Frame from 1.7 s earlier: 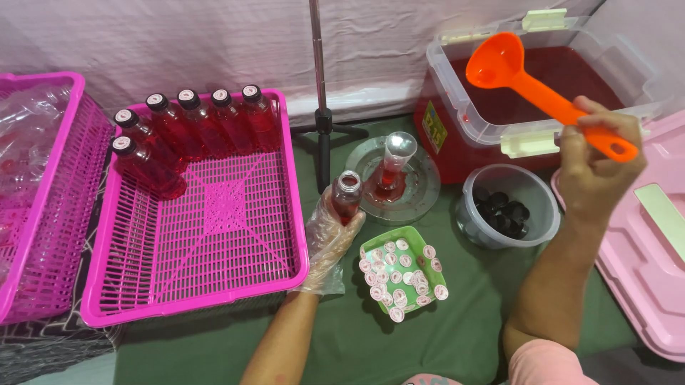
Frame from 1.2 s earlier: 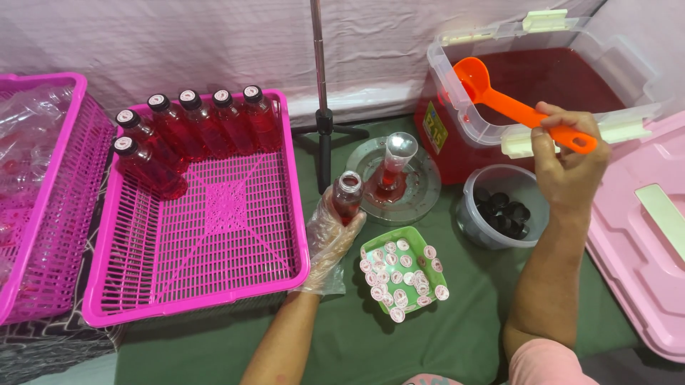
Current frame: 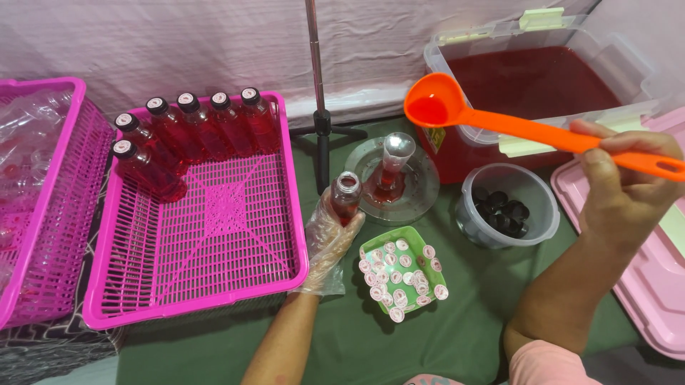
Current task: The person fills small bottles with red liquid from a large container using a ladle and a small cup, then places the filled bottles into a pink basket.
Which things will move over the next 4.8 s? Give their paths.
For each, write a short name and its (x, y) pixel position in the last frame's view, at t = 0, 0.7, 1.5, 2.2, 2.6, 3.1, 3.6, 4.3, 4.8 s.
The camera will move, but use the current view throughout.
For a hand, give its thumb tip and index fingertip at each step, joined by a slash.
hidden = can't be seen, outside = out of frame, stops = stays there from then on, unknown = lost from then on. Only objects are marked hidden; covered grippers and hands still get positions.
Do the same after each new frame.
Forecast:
orange plastic ladle: (530, 129) (501, 154) (479, 164) (558, 110) (538, 105) (535, 111) (566, 102) (525, 137) (503, 148)
right hand: (592, 152)/(609, 145) (539, 171)/(548, 170) (513, 201)/(516, 199) (620, 148)/(638, 145) (567, 124)/(572, 122) (571, 121)/(582, 124) (640, 125)/(651, 128) (580, 145)/(597, 151) (542, 160)/(554, 160)

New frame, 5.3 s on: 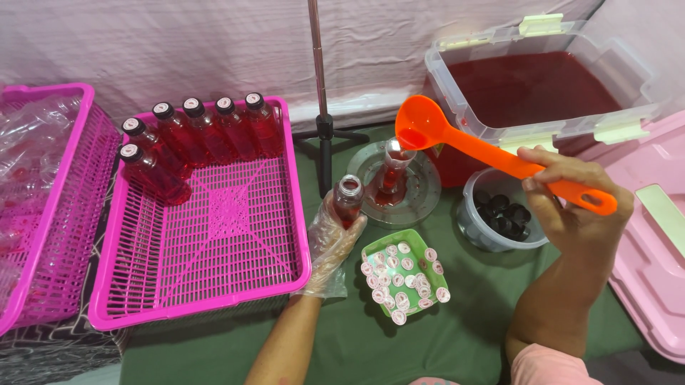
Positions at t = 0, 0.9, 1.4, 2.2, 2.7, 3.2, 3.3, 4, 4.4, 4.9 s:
orange plastic ladle: (497, 156) (544, 122) (534, 111) (558, 111) (559, 115) (523, 136) (518, 139) (502, 151) (501, 152) (499, 156)
right hand: (529, 177)/(539, 176) (604, 145)/(625, 151) (562, 124)/(569, 125) (604, 124)/(621, 124) (631, 130)/(643, 137) (574, 140)/(595, 147) (564, 146)/(585, 146) (537, 158)/(551, 161) (538, 165)/(551, 167) (536, 180)/(556, 177)

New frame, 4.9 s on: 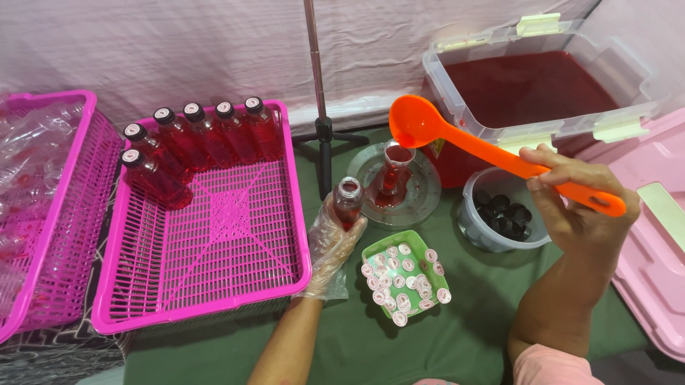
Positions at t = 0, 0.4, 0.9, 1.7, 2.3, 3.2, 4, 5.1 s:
orange plastic ladle: (497, 156) (501, 155) (549, 119) (548, 113) (533, 118) (561, 114) (562, 114) (567, 114)
right hand: (533, 179)/(553, 177) (544, 163)/(557, 166) (601, 142)/(627, 144) (586, 124)/(603, 128) (564, 124)/(576, 128) (605, 122)/(623, 129) (610, 123)/(625, 132) (614, 124)/(630, 131)

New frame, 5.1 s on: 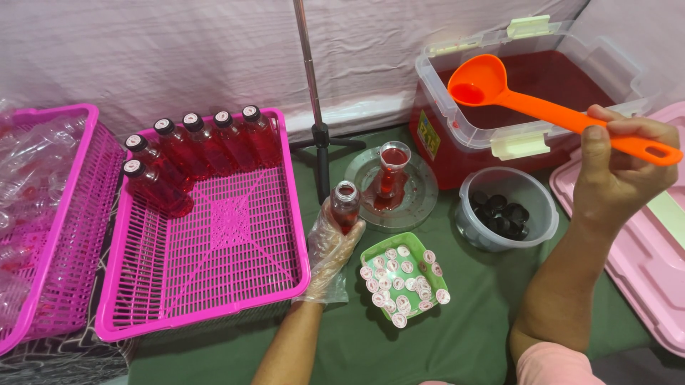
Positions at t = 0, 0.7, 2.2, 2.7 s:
orange plastic ladle: (553, 113) (540, 126) (478, 164) (477, 165)
right hand: (600, 121)/(615, 127) (600, 136)/(617, 146) (506, 189)/(514, 188) (507, 188)/(514, 188)

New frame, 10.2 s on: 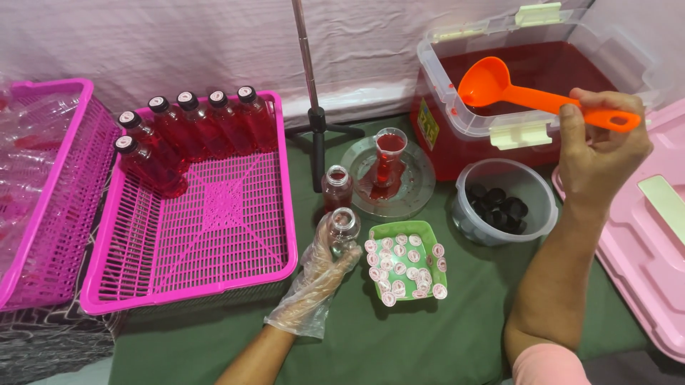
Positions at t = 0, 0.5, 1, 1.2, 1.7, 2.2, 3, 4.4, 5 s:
orange plastic ladle: (542, 99) (535, 92) (528, 82) (529, 81) (529, 86) (481, 95) (477, 101) stops
small clear measuring cup: (387, 157) (387, 157) (387, 157) (387, 157) (387, 157) (387, 157) (387, 157) (390, 159) (379, 171)
left hand: (359, 249)/(339, 212) (359, 250)/(339, 212) (359, 252)/(339, 212) (359, 251)/(338, 212) (359, 253)/(339, 213) (359, 253)/(339, 213) (358, 254)/(340, 213) (366, 251)/(350, 214) (362, 247)/(348, 225)
right hand: (572, 101)/(588, 99) (560, 102)/(565, 103) (545, 106)/(544, 112) (544, 103)/(545, 109) (558, 93)/(587, 101) (486, 111)/(501, 111) (480, 141)/(500, 113) (379, 170)/(393, 140) (368, 190)/(375, 149)

